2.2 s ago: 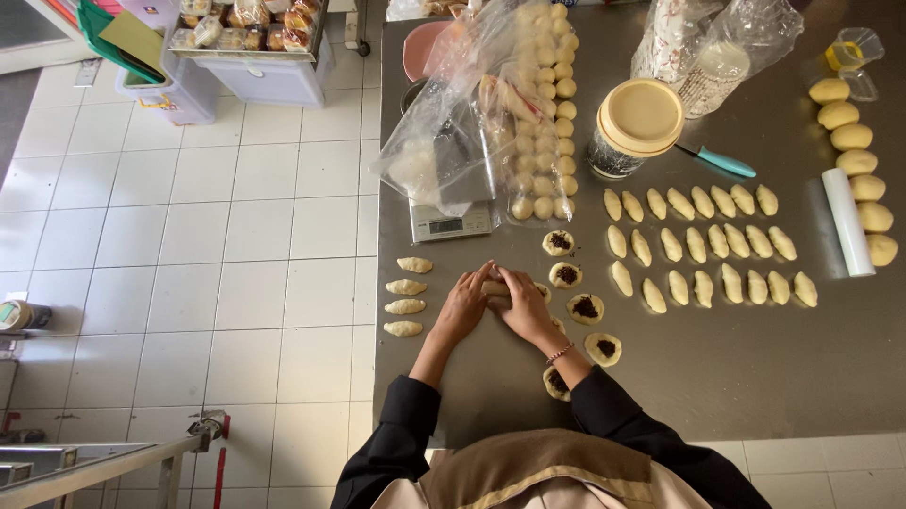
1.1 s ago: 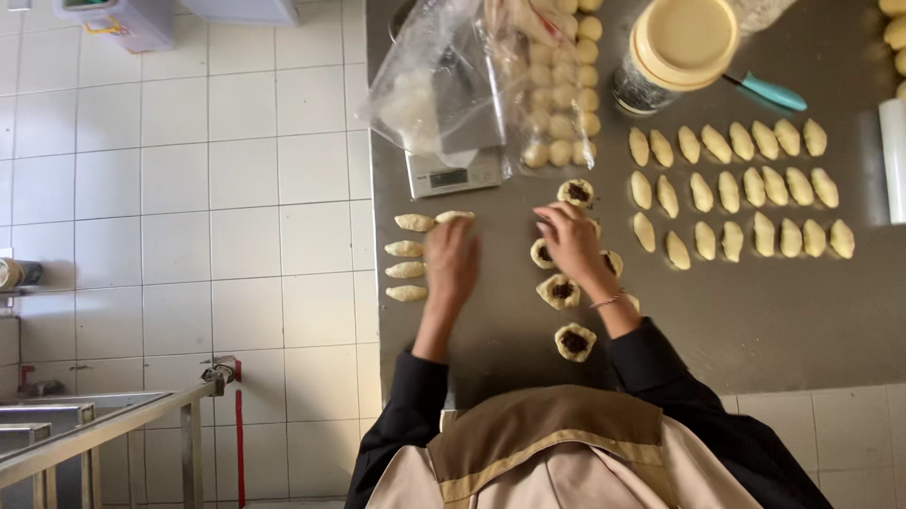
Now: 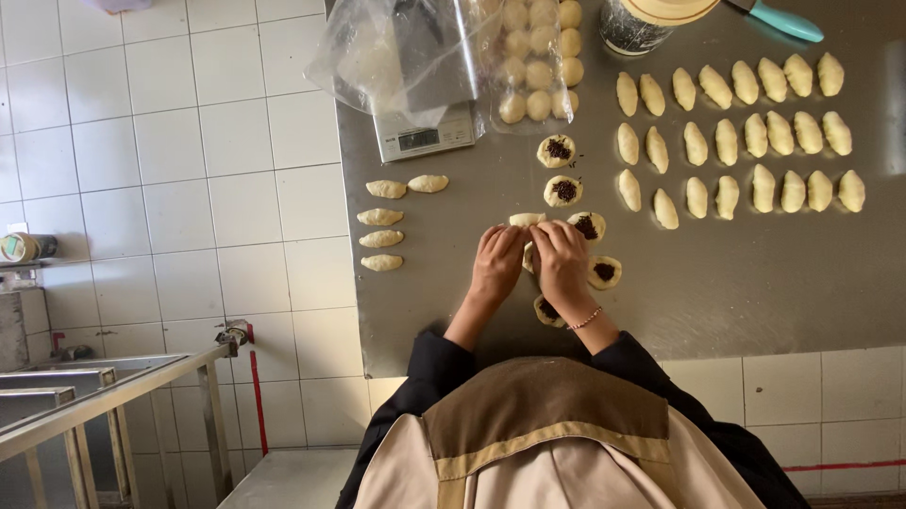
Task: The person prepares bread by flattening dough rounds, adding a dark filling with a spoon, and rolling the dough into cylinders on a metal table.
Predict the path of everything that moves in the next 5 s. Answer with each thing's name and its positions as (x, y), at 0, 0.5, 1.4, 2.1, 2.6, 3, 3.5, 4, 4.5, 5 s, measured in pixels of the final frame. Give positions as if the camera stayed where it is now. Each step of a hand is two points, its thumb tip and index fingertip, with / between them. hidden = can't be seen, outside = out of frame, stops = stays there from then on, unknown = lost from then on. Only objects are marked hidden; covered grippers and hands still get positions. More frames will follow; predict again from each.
dough piece with dark filling: (527, 221) (515, 223) (484, 234) (414, 200) (424, 204) (432, 208) stops
dough piece with dark filling: (529, 259) (529, 259) (529, 259) (529, 259) (529, 259) (535, 254) (543, 260) (554, 271) (551, 278) (532, 272)
left hand: (525, 240)/(528, 224) (509, 251)/(512, 223) (488, 240)/(492, 213) (400, 193)/(399, 173) (456, 212)/(451, 193) (524, 235)/(526, 229) (525, 291)/(531, 266) (525, 291)/(536, 271) (522, 309)/(538, 283) (527, 290)/(543, 260)
right hand: (532, 239)/(534, 226) (531, 248)/(531, 224) (501, 236)/(499, 207) (433, 205)/(433, 195) (531, 225)/(530, 210) (541, 234)/(543, 231) (534, 286)/(538, 275) (530, 296)/(545, 276) (531, 308)/(544, 286) (532, 295)/(554, 267)

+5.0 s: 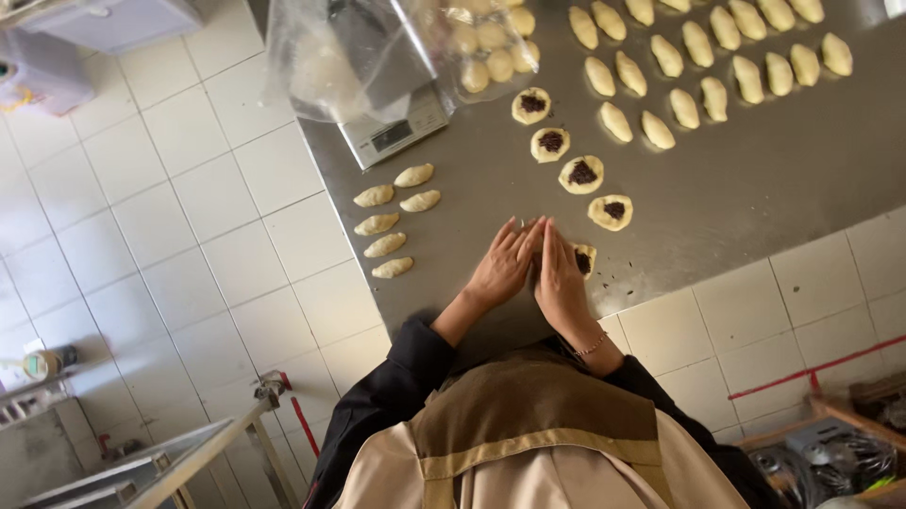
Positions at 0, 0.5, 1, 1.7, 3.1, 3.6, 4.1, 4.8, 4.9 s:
dough piece with dark filling: (529, 229) (424, 209) (421, 207) (424, 208) (424, 208) (424, 208) (424, 208) (510, 200) (514, 196)
dough piece with dark filling: (582, 260) (582, 260) (582, 260) (551, 247) (560, 270) (561, 296) (432, 217) (432, 228) (432, 228)
left hand: (534, 251)/(541, 216) (430, 219)/(426, 204) (452, 223)/(437, 205) (545, 226)/(546, 222) (544, 315)/(554, 287) (553, 308)/(562, 282) (435, 229)/(430, 220) (510, 223)/(497, 185) (515, 217)/(508, 186)
right hand: (540, 254)/(553, 220) (445, 210)/(444, 199) (570, 203)/(565, 191) (568, 225)/(570, 215) (555, 307)/(560, 287) (562, 313)/(580, 280) (446, 219)/(445, 210) (518, 201)/(515, 190) (524, 208)/(523, 188)

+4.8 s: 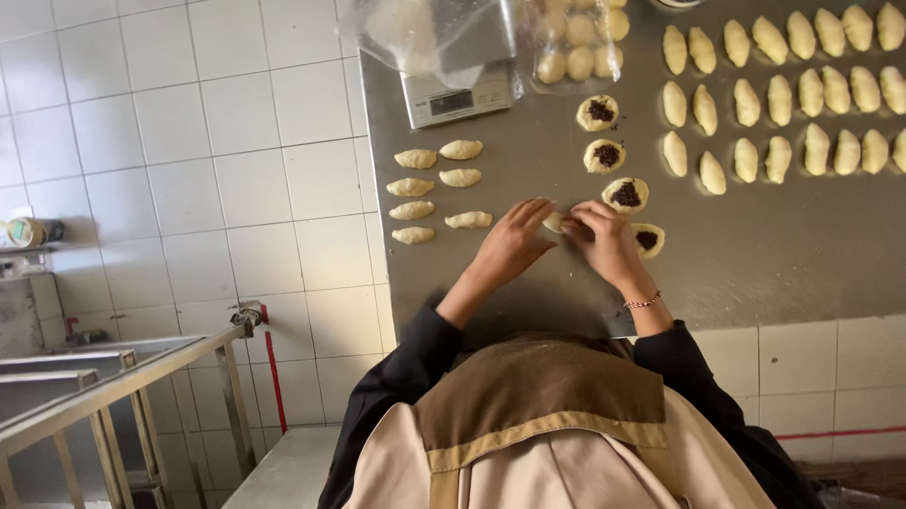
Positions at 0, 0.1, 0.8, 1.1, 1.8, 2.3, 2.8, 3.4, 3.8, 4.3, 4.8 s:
dough piece with dark filling: (556, 222) (561, 219) (488, 205) (474, 209) (455, 202) stops
dough piece with dark filling: (647, 240) (647, 240) (647, 240) (647, 240) (636, 257) (622, 253) (606, 251) stops
left hand: (548, 243)/(546, 203) (553, 237)/(555, 206) (482, 213)/(480, 198) (471, 218)/(468, 206) (640, 245)/(638, 239) (631, 280)/(631, 263) (609, 280)/(617, 257) (609, 268)/(620, 230) (585, 248)/(592, 224) (581, 247)/(589, 228) (593, 255)/(601, 236)
right hand: (560, 223)/(561, 212) (564, 231)/(568, 211) (500, 207)/(500, 197) (518, 223)/(514, 200) (645, 249)/(646, 241) (637, 271)/(642, 262) (621, 280)/(627, 265) (649, 275)/(685, 242) (658, 271)/(668, 267) (831, 380)/(823, 370) (711, 449)/(702, 451)

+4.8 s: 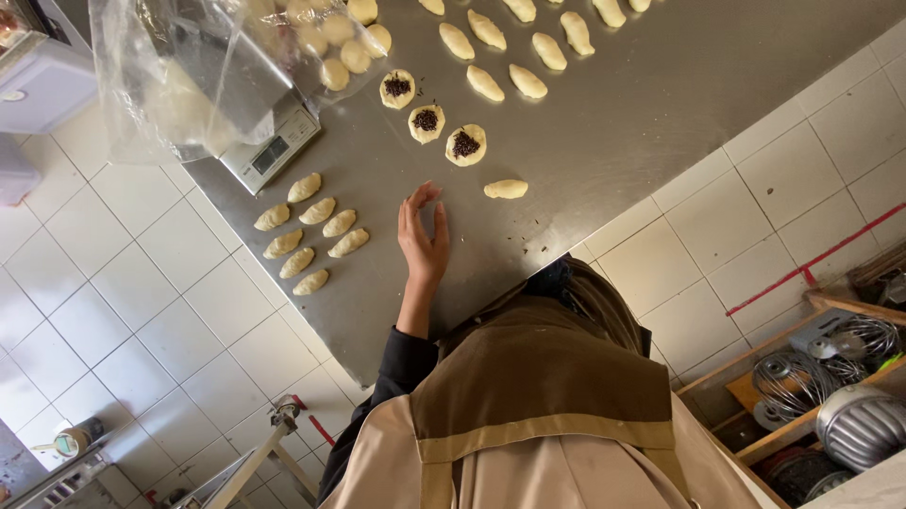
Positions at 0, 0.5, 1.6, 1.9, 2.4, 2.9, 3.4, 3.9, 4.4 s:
dough piece with dark filling: (505, 188) (498, 187) (317, 284) stops
dough piece with dark filling: (466, 144) (466, 144) (466, 144) (443, 136) (454, 132) (468, 126) (477, 139) (471, 142) (479, 150)
left hand: (439, 205)/(431, 185) (483, 200)/(470, 163) (359, 227)/(349, 217) (423, 130)/(420, 118) (449, 127)/(440, 119) (474, 153)/(462, 130) (498, 177)/(477, 150) (486, 180)/(474, 155) (479, 168)/(443, 135)
right hand: (688, 319)/(682, 325) (498, 206)/(499, 175) (449, 124)/(445, 114) (446, 119)/(439, 114) (458, 116)/(453, 109) (494, 131)/(480, 125) (500, 166)/(485, 143) (498, 167)/(479, 150) (492, 168)/(474, 118)

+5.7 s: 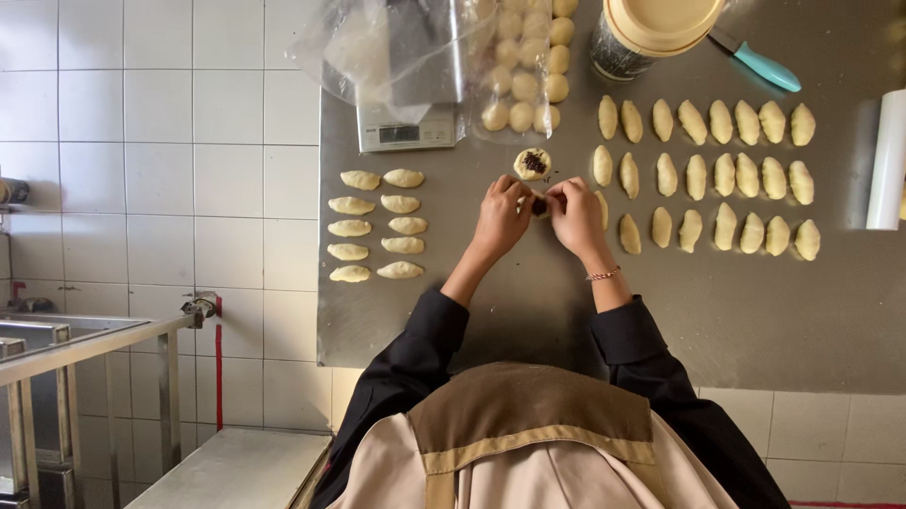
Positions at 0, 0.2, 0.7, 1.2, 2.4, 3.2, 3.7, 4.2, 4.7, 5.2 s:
dough piece with dark filling: (538, 205) (538, 205) (538, 213) (538, 219) (374, 287) (341, 284) stops
dough piece with dark filling: (532, 164) (532, 164) (532, 164) (532, 164) (532, 164) (538, 156) (533, 165) (529, 163) (530, 162) (500, 197)
left hand: (530, 199)/(528, 191) (537, 204)/(533, 194) (534, 246)/(535, 220) (529, 251)/(535, 224) (343, 301)/(330, 290) (523, 157)/(530, 131) (526, 183)/(530, 175) (513, 200)/(523, 172) (514, 182)/(526, 144) (482, 196)/(486, 168)
right hand: (551, 196)/(551, 193) (551, 204)/(554, 194) (540, 244)/(543, 226) (534, 248)/(538, 229) (384, 296)/(379, 276) (552, 142)/(554, 139) (533, 182)/(535, 176) (532, 200)/(533, 176) (532, 183)/(549, 144) (496, 205)/(506, 191)

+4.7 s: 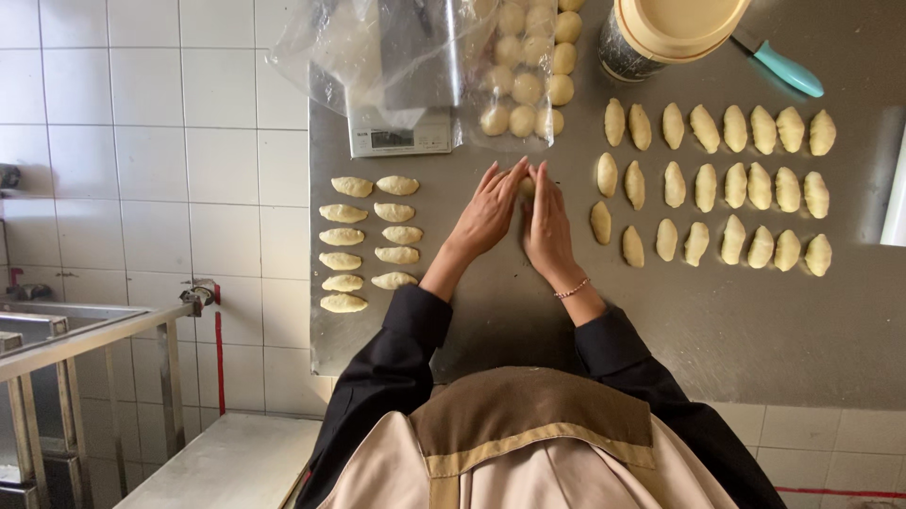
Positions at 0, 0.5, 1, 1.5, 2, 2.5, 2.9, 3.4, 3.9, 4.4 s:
dough piece with dark filling: (394, 280) (394, 280) (394, 280) (394, 280) (394, 280) (394, 280) (394, 280) (394, 280) (375, 278) (362, 289)
dough piece with dark filling: (527, 185) (495, 221) (529, 189) (322, 362) (290, 353) stops
left hand: (511, 197)/(523, 160) (477, 214)/(481, 187) (362, 292)/(346, 275) (342, 327)/(340, 315) (323, 314)/(324, 310) (326, 296)/(329, 286) (307, 318)/(305, 310) (304, 325)/(299, 317) (363, 297)/(360, 285) (361, 308)/(363, 299)
right hand: (529, 200)/(547, 164) (492, 220)/(502, 207) (542, 173)/(545, 165) (363, 303)/(359, 306) (378, 314)/(382, 303) (521, 255)/(539, 251) (523, 248)/(529, 252) (397, 239)/(408, 243) (387, 273)/(393, 266) (447, 348)/(493, 318)

